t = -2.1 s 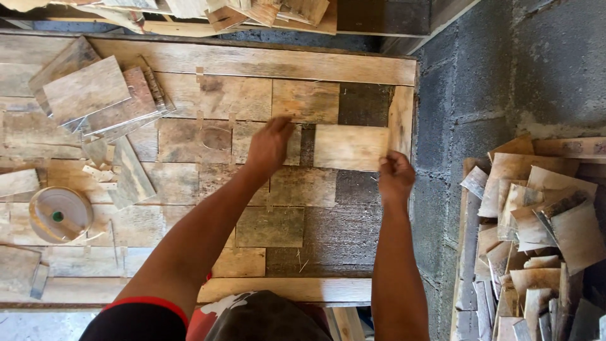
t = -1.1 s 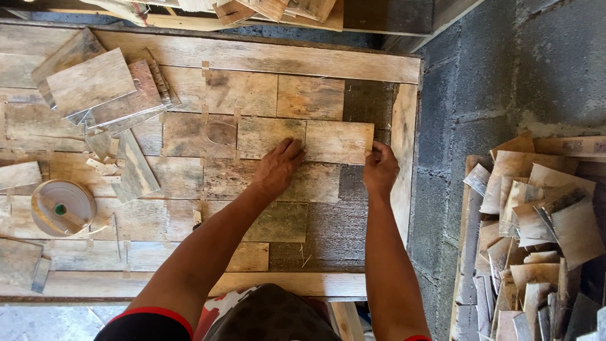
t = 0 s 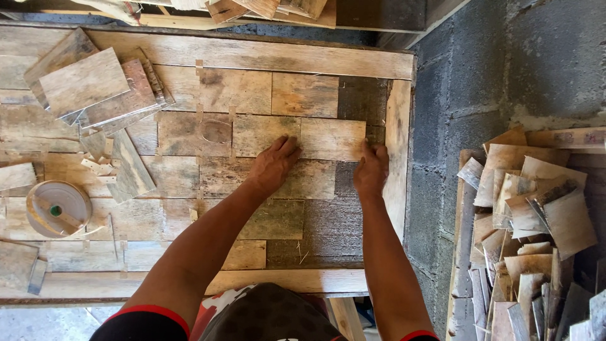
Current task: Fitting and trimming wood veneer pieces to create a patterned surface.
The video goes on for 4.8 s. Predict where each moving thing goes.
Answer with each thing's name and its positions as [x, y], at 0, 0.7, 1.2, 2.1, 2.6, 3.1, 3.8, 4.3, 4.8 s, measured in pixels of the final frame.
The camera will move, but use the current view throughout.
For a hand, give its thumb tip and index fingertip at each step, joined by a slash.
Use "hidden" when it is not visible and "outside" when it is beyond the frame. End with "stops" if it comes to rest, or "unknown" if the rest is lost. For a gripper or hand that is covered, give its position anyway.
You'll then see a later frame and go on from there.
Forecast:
tan rectangular veneer piece with gray streaks: [84, 81] [84, 81] [84, 81] [63, 76] [63, 73] [18, 48] [282, 227] [336, 220] [333, 221]
left hand: [285, 163]/[300, 147] [285, 164]/[299, 148] [285, 166]/[292, 148] [103, 102]/[80, 80] [76, 96]/[81, 96] [13, 72]/[30, 75] [263, 212]/[280, 208] [280, 238]/[288, 227] [285, 245]/[296, 229]
right hand: [363, 149]/[363, 146] [361, 155]/[363, 140] [345, 179]/[340, 155] [335, 189]/[332, 153] [329, 196]/[338, 156] [333, 191]/[341, 160] [298, 237]/[306, 219] [363, 231]/[372, 219] [358, 225]/[369, 213]

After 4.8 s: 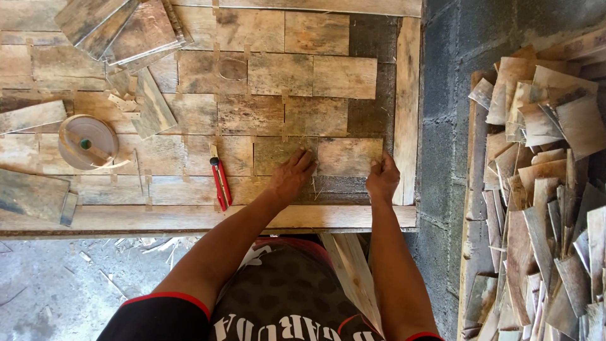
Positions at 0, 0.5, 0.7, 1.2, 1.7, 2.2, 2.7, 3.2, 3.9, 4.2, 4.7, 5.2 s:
left hand: [305, 177]/[315, 161] [303, 179]/[318, 160] [303, 178]/[319, 160] [304, 178]/[318, 160] [306, 179]/[318, 160] [306, 178]/[316, 160] [306, 178]/[317, 161] [296, 167]/[310, 150] [302, 171]/[299, 137] stops
right hand: [374, 161]/[384, 150] [375, 161]/[384, 150] [376, 161]/[385, 150] [376, 160]/[384, 150] [367, 163]/[382, 152] [384, 168]/[381, 153] [378, 163]/[385, 150] [346, 184]/[355, 137] [348, 145]/[353, 129] [348, 130]/[352, 125] [346, 129]/[350, 131] [347, 130]/[349, 130]

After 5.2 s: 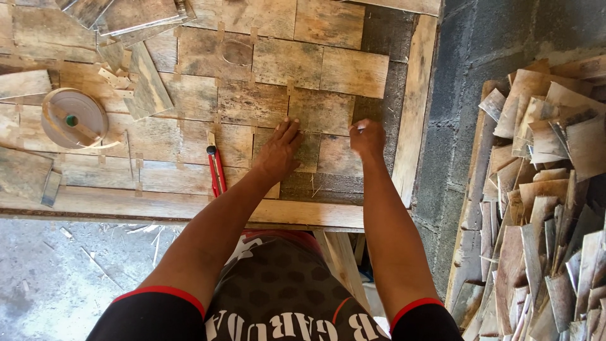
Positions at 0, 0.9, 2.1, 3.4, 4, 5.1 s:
left hand: [303, 166]/[302, 131] [302, 163]/[301, 128] [283, 116]/[282, 82] [294, 126]/[284, 85] stops
right hand: [351, 127]/[354, 128] [351, 129]/[352, 131] [352, 126]/[352, 128] [351, 175]/[361, 135] [353, 181]/[361, 134] [353, 182]/[363, 133]

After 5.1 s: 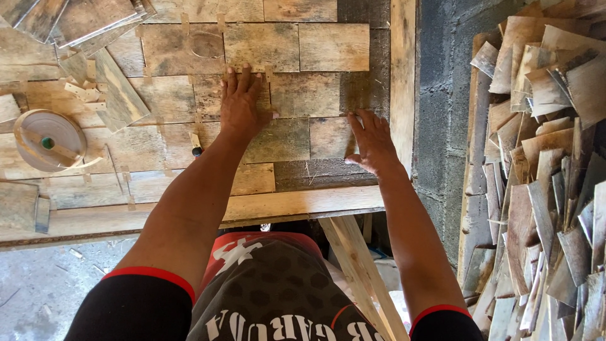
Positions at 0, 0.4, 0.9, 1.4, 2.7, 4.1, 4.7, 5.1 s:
left hand: [276, 117]/[259, 73] [276, 116]/[259, 72] [275, 114]/[259, 72] [263, 106]/[253, 63] [276, 188]/[273, 179] [259, 199]/[254, 189] [159, 169]/[153, 165] [54, 143]/[54, 141]
right hand: [345, 165]/[349, 113] [382, 153]/[409, 108] [389, 160]/[414, 121] [338, 178]/[318, 170] [335, 173]/[325, 170] [312, 174]/[318, 170] [278, 206]/[283, 200] [261, 222]/[261, 213]

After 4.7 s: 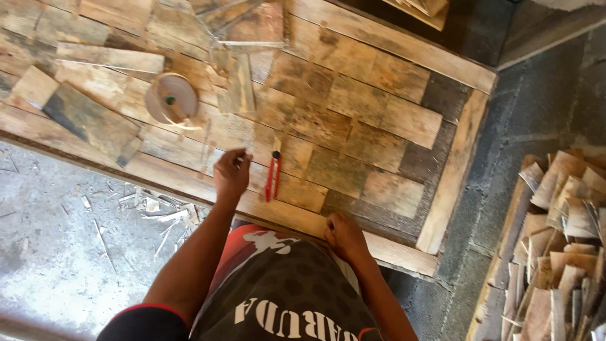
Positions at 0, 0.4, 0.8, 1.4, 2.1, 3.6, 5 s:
green cup with sponge: hidden hidden hidden hidden hidden outside [297, 110]
red utility knife: [274, 173] [274, 173] [274, 173] [274, 173] [274, 173] [274, 173] [290, 172]
left hand: [250, 156]/[245, 151] [190, 101]/[188, 100] [229, 177]/[223, 184] [163, 189]/[163, 191] outside outside [287, 121]/[287, 120]
right hand: [326, 229]/[331, 226] [307, 235]/[308, 229] [292, 226]/[295, 213] [249, 202]/[246, 183] [132, 146]/[121, 118] [101, 121]/[101, 89] [282, 187]/[299, 175]

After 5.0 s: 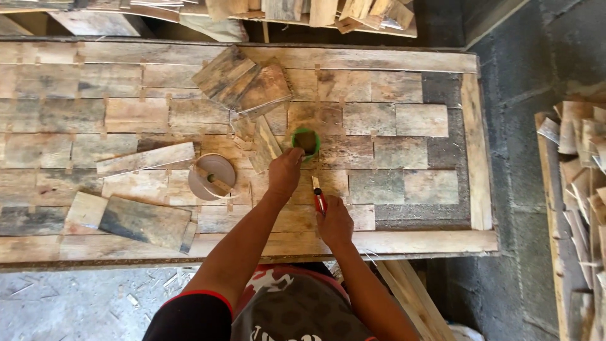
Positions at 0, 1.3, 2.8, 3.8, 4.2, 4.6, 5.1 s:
red utility knife: [319, 198] [324, 202] [327, 209] stops
bunch of gray-green veneer scraps: [264, 144] [264, 144] [261, 160] [274, 168] [276, 168] [276, 168] [277, 162]
left hand: [301, 156]/[300, 155] [220, 197]/[224, 192] [238, 167]/[237, 161] [272, 186]/[268, 169] [278, 186]/[264, 168] [246, 174]/[242, 157] [224, 160]/[225, 152]
right hand: [317, 214]/[327, 197] [313, 209]/[324, 205] [262, 193]/[282, 161] [279, 197]/[297, 175] [278, 196]/[297, 173] [273, 203]/[297, 173] [272, 188]/[274, 174]

